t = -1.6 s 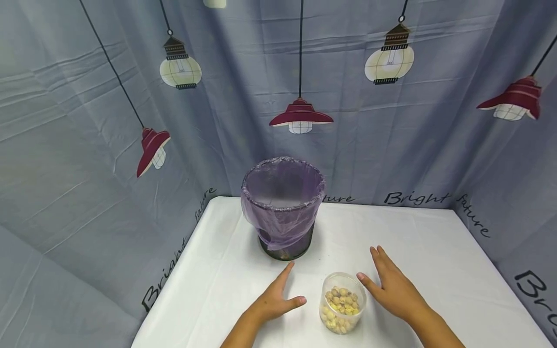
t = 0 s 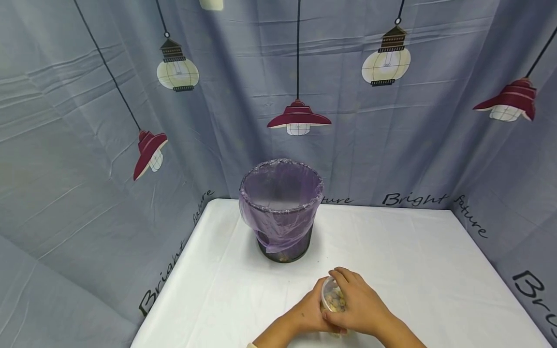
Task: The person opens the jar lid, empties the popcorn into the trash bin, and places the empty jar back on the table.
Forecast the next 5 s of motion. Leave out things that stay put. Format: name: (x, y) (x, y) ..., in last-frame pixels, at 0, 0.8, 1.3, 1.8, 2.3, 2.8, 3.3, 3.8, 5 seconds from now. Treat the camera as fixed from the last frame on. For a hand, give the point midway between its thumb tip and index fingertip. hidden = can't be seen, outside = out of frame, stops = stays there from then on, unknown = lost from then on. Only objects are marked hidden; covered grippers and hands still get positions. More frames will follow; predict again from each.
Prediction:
clear plastic jar: (335, 309) (326, 322) (324, 322) (326, 283) (318, 304) (316, 321) (316, 320) (322, 289) (322, 286)
clear round jar lid: (336, 295) (334, 307) (336, 307) (341, 280) (336, 291) (335, 308) (338, 307) (359, 281) (407, 292)
yellow popcorn: (336, 304) (326, 322) (321, 322) (325, 283) (318, 305) (314, 323) (315, 322) (321, 290) (319, 287)
left hand: (347, 302) (344, 316) (343, 310) (340, 283) (338, 298) (335, 312) (335, 305) (332, 286) (328, 280)
right hand: (332, 292) (328, 309) (328, 303) (346, 264) (333, 285) (334, 307) (338, 306) (357, 277) (400, 269)

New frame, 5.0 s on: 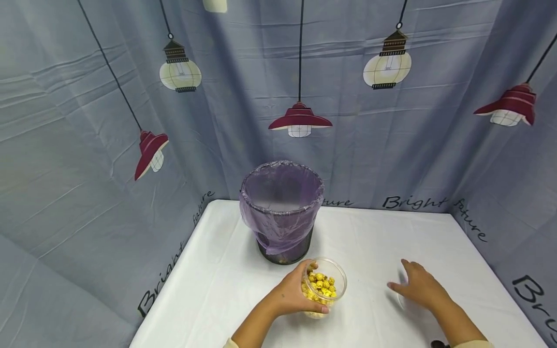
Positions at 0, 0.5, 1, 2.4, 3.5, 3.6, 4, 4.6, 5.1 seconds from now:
clear plastic jar: (322, 288) (305, 287) (286, 279) (256, 178) (257, 158) (257, 158) (240, 163) (209, 201) (240, 259)
yellow popcorn: (319, 289) (303, 288) (284, 281) (253, 186) (289, 251) stops
left hand: (329, 283) (313, 282) (295, 277) (263, 179) (277, 171) (277, 171) (259, 171) (216, 204) (248, 259)
right hand: (400, 272) (333, 185) (318, 184) (319, 185) unknown

